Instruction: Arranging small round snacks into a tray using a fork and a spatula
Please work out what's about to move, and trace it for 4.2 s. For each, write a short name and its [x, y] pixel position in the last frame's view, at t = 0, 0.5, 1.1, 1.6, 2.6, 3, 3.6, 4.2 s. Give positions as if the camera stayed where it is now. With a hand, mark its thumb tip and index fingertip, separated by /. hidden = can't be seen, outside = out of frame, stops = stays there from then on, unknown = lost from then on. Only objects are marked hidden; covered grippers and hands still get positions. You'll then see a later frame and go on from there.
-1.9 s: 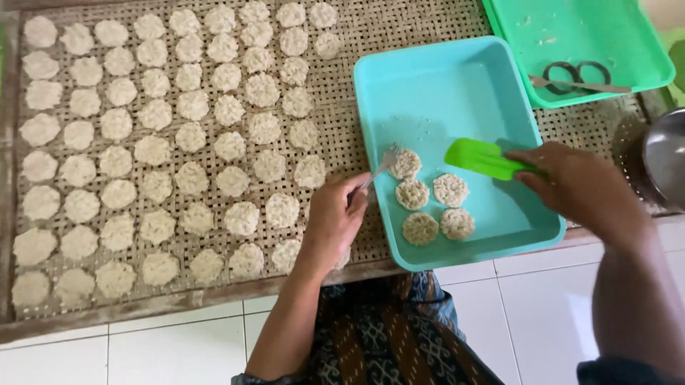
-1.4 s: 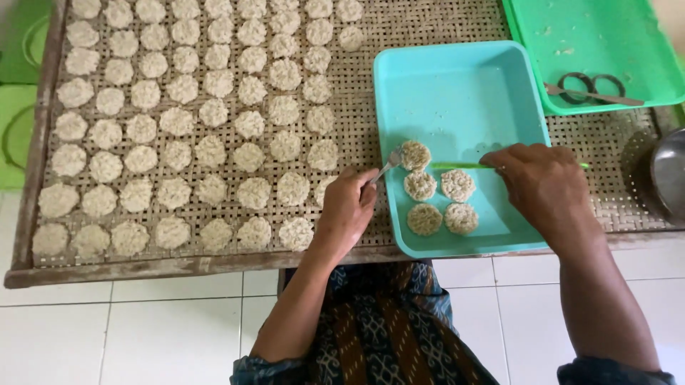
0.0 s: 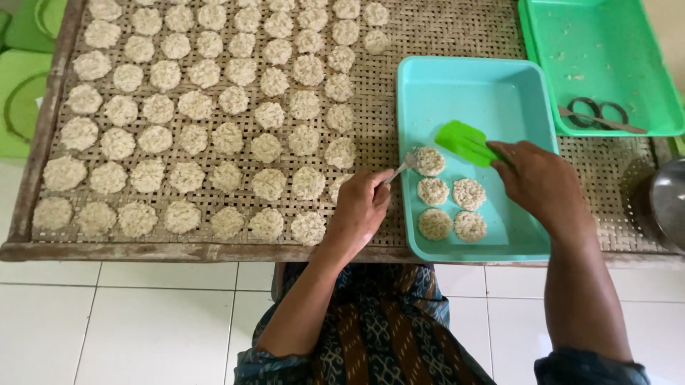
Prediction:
green plastic spatula: [476, 148] [450, 150] [467, 155] [486, 154] [492, 169] [483, 171] [491, 120] [477, 148]
right hand: [498, 164]/[492, 143] [483, 164]/[469, 159] [498, 164]/[483, 151] [517, 162]/[505, 150] [520, 174]/[517, 168] [509, 174]/[510, 169] [526, 121]/[514, 113] [501, 153]/[493, 143]

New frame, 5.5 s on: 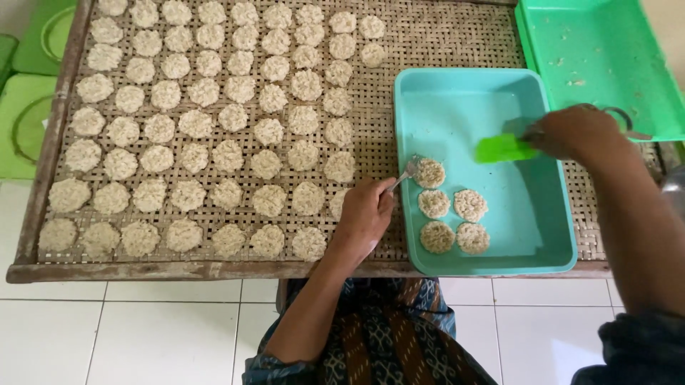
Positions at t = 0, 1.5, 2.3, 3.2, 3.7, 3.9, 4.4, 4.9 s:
green plastic spatula: [514, 148] [478, 141] [481, 157] [476, 159] [454, 159] [478, 165] [503, 162] [482, 170]
right hand: [529, 138]/[531, 142] [507, 150]/[495, 138] [510, 165]/[499, 153] [503, 162]/[496, 154] [478, 163]/[475, 156] [509, 170]/[496, 163] [530, 167]/[527, 160] [512, 173]/[503, 163]

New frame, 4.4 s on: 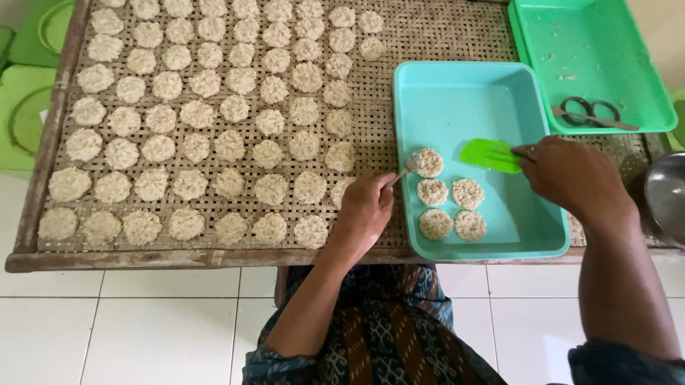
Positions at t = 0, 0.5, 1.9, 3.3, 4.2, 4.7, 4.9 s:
green plastic spatula: [499, 157] [479, 165] [490, 170] [467, 147] [389, 51] [387, 44] [391, 44]
small metal fork: [400, 174] [400, 171] [400, 171] [380, 136] [326, 66] [352, 63] [354, 65]
round rice cracker: [427, 163] [427, 163] [427, 163] [431, 135] [346, 49] [353, 50] [355, 53]
left hand: [389, 195]/[392, 177] [388, 194]/[394, 175] [389, 194]/[394, 172] [367, 161]/[373, 142] [320, 84]/[329, 64] [345, 75]/[355, 61] [346, 76]/[355, 62]
right hand: [525, 161]/[522, 155] [507, 167]/[499, 159] [514, 173]/[510, 165] [489, 153]/[480, 141] [404, 38]/[399, 41] [400, 31]/[399, 30] [403, 30]/[401, 28]

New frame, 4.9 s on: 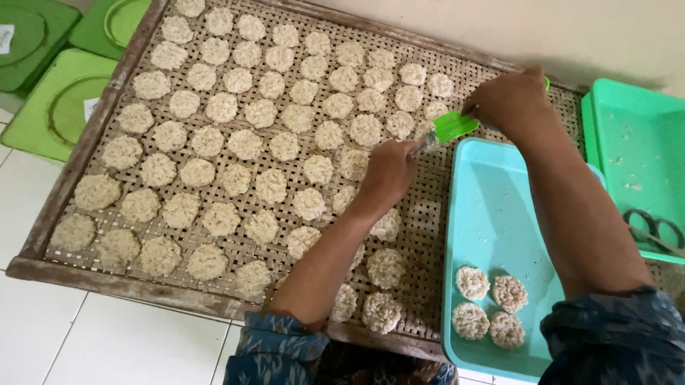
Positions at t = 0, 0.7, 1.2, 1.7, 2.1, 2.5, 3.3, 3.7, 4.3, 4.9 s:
green plastic spatula: [459, 124] [474, 103] [469, 121] [459, 121] [461, 121] [469, 113] [447, 117] [458, 119] [467, 123] [458, 133]
small metal fork: [421, 144] [415, 132] [410, 146] [408, 133] [416, 136] [404, 141] [409, 144] [412, 139] [418, 135] [405, 140]
left hand: [410, 154]/[422, 141] [405, 146]/[413, 132] [395, 157]/[408, 147] [405, 148]/[415, 139] [406, 151]/[415, 144] [404, 156]/[412, 149] [404, 158]/[411, 150] [406, 153]/[416, 147] [408, 148]/[419, 139] [401, 148]/[409, 162]
right hand: [476, 115]/[474, 111] [506, 100]/[494, 89] [495, 114]/[487, 110] [492, 119]/[478, 116] [496, 118]/[482, 113] [500, 110]/[491, 106] [474, 117]/[468, 113] [494, 116]/[480, 117] [499, 114]/[505, 116] [485, 117]/[473, 114]

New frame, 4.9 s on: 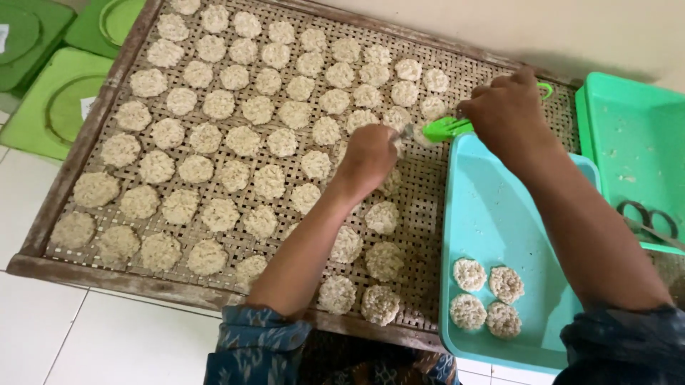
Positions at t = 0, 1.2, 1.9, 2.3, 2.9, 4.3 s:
green plastic spatula: [454, 127] [444, 113] [454, 118] [467, 111] [451, 118] [540, 292]
small metal fork: [401, 135] [403, 136] [414, 128] [411, 126] [409, 131] [465, 291]
left hand: [397, 142]/[405, 156] [398, 153]/[405, 146] [404, 140]/[415, 139] [399, 138]/[410, 134] [401, 140]/[405, 153] [445, 313]/[454, 293]
right hand: [480, 111]/[468, 108] [478, 110]/[474, 111] [477, 110]/[470, 108] [488, 106]/[488, 102] [479, 108]/[465, 102] [565, 318]/[564, 299]

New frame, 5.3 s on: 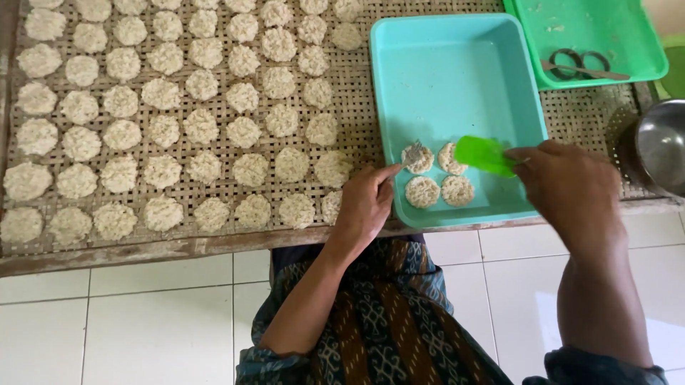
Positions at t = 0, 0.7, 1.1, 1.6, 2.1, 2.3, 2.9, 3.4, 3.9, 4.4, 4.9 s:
green plastic spatula: [491, 157] [491, 147] [486, 147] [488, 161] [511, 145] [499, 156] [499, 160] [495, 154] [490, 151] [489, 138] [492, 147]
small metal fork: [408, 160] [414, 153] [413, 157] [414, 156] [417, 158] [422, 159] [425, 160] stops
left hand: [393, 188]/[401, 166] [398, 183]/[403, 164] [399, 186]/[403, 165] [397, 186]/[402, 166] [402, 183]/[406, 166] [407, 185]/[413, 164] [407, 187]/[414, 167] [408, 186]/[412, 168] [408, 192]/[415, 170] stops
right hand: [522, 168]/[519, 156] [519, 152]/[514, 144] [517, 151]/[512, 144] [518, 165]/[512, 159] [542, 151]/[540, 146] [523, 161]/[521, 153] [524, 169]/[525, 159] [529, 162]/[524, 155] [513, 160]/[510, 150] [514, 145]/[512, 137] [519, 150]/[513, 145]

